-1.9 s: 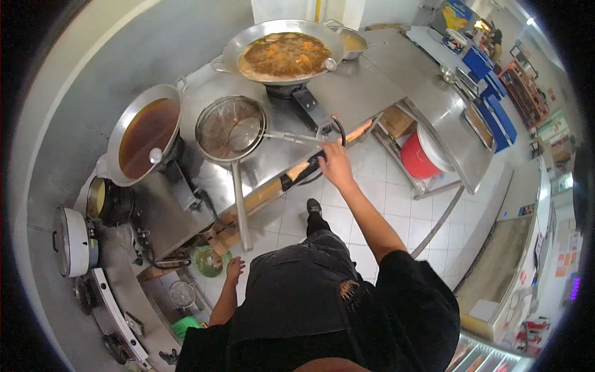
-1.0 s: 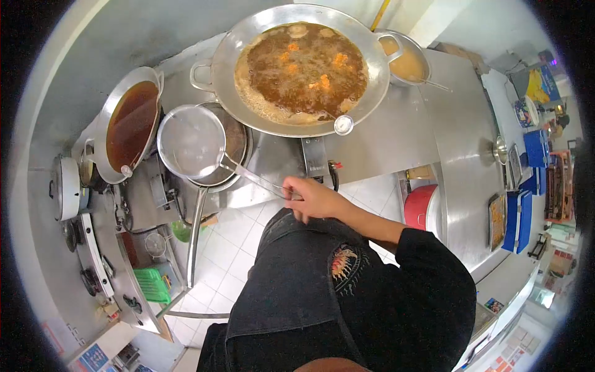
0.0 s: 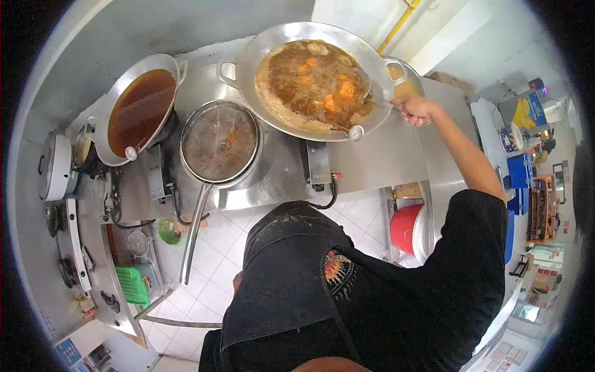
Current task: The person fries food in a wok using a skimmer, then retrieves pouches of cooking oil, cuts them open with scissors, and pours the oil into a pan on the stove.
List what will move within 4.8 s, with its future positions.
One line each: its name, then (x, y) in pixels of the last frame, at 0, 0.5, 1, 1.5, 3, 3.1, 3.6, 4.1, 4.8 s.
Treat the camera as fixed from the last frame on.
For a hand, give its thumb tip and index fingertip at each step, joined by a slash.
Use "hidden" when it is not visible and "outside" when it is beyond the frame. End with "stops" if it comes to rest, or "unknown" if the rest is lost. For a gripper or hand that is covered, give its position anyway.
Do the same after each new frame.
small wire mesh skimmer: (366, 97) (342, 89) (327, 84) (350, 76) (384, 81) (378, 87) (364, 92) (369, 91) (391, 77)
left hand: (248, 272)/(241, 268) (233, 268)/(236, 266) (242, 270)/(239, 266) (242, 269)/(239, 264) (239, 266)/(239, 261) (239, 266)/(239, 264) (245, 273)/(244, 270) (244, 259)/(243, 256) (256, 259)/(258, 261)
right hand: (408, 111)/(392, 102) (369, 96)/(360, 94) (352, 94)/(342, 87) (376, 93)/(368, 85) (415, 97)/(401, 84) (412, 98)/(397, 89) (397, 114)/(385, 104) (414, 125)/(402, 111) (432, 105)/(418, 90)

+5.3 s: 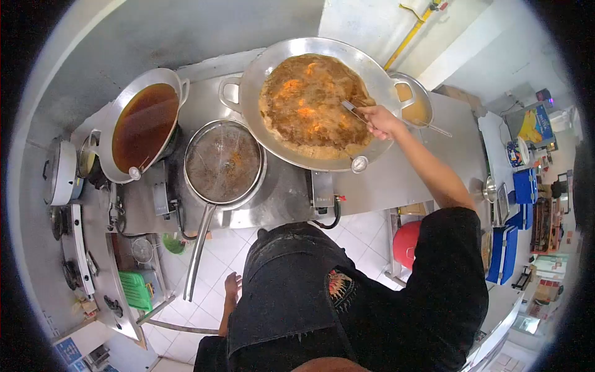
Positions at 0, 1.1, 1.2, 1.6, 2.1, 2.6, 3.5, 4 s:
small wire mesh skimmer: (348, 106) (358, 85) (356, 84) (391, 102) (361, 127) (344, 113) (369, 100) (373, 100)
right hand: (370, 119)/(359, 109) (391, 112)/(386, 103) (396, 117)/(388, 105) (427, 128)/(420, 119) (388, 138)/(380, 134) (366, 125)/(360, 125) (397, 121)/(392, 119) (409, 127)/(402, 120)

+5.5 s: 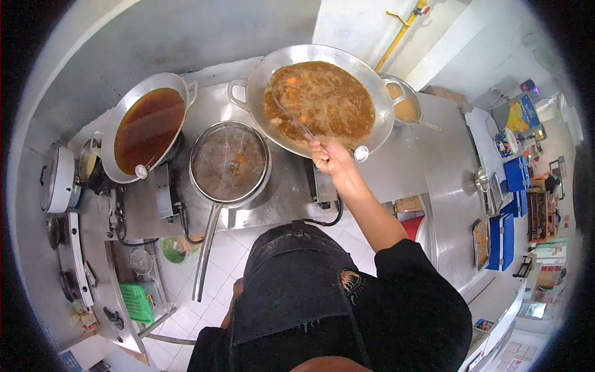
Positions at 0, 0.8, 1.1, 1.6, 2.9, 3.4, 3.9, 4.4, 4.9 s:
small wire mesh skimmer: (295, 121) (322, 120) (327, 113) (323, 121) (329, 120) (310, 153) (227, 187) (177, 229) hidden
left hand: (247, 279)/(247, 278) (246, 278)/(246, 276) (242, 278)/(242, 277) (227, 273)/(230, 272) (254, 355)/(256, 354) (219, 357)/(221, 354) (205, 337)/(208, 336) (190, 342)/(193, 340) (157, 341)/(160, 340)
right hand: (316, 141)/(309, 137) (328, 125)/(330, 127) (342, 125)/(337, 126) (351, 146)/(345, 137) (349, 164)/(347, 150) (330, 195)/(331, 177) (254, 238)/(253, 225) (183, 234)/(185, 224) (63, 251)/(65, 252)

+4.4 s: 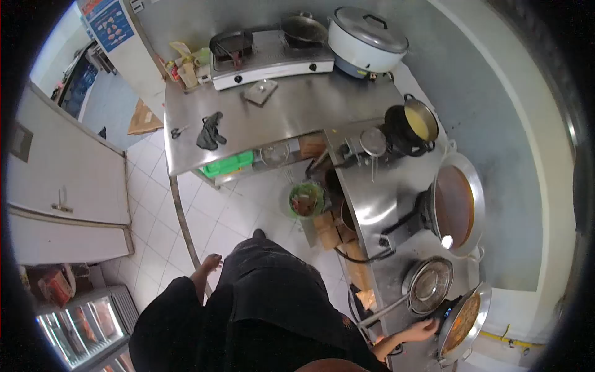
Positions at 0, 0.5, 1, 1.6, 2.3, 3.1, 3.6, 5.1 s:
two-burner gas stove: (271, 61) (271, 61) (271, 61) (271, 61) (271, 61) (267, 55) (266, 56) (257, 55)
left hand: (222, 257)/(222, 257) (204, 209)/(206, 211) (220, 217)/(219, 218) (186, 186)/(188, 192) (188, 134)/(187, 142) (218, 65)/(220, 70) (216, 66)/(215, 74) (183, 85)/(181, 87)
right hand: (431, 319)/(436, 318) (319, 66)/(317, 70) (297, 37)/(295, 38) (278, 30)/(275, 32) (300, 69)/(300, 72) (315, 56)/(312, 61) (314, 58)/(313, 64) (294, 85)/(296, 89)

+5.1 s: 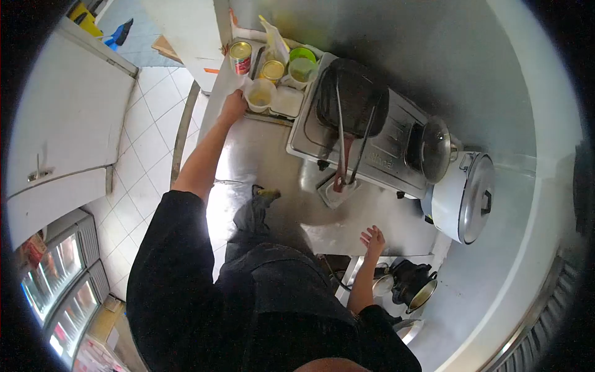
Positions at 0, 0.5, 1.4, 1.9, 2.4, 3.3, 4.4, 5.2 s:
metal tray of cans and containers: (277, 86) (273, 89) (269, 90) (263, 103) stops
left hand: (245, 97)/(241, 95) (238, 104)/(235, 102) (233, 101)/(229, 99) (298, 147)/(298, 134) (308, 136)/(304, 133) (271, 241)/(265, 233) (230, 252)/(239, 245) (196, 277)/(203, 273)
right hand: (376, 228)/(373, 225) (355, 225)/(354, 222) (369, 233)/(368, 230) (411, 203)/(405, 198) (367, 170)/(362, 168) (350, 181)/(345, 178) (293, 229)/(290, 220) (239, 248)/(236, 242)

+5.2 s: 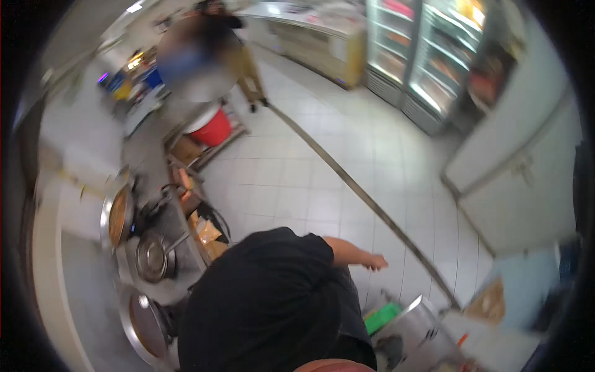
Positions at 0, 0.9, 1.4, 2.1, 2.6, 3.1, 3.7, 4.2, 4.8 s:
left hand: (387, 267)/(380, 270) (409, 306)/(407, 314) (407, 312)/(402, 320) (404, 314)/(400, 320) (403, 313)/(398, 319) (364, 287)/(363, 290) (288, 364)/(282, 362) (287, 366)/(279, 361) (282, 365)/(277, 359)
right hand: (393, 339)/(392, 332) outside/(333, 365) (325, 370)/(337, 370) (327, 369)/(337, 367) (324, 368)/(333, 365) (269, 323)/(273, 321) (232, 302)/(237, 312) (227, 307)/(229, 317) (223, 308)/(224, 318)

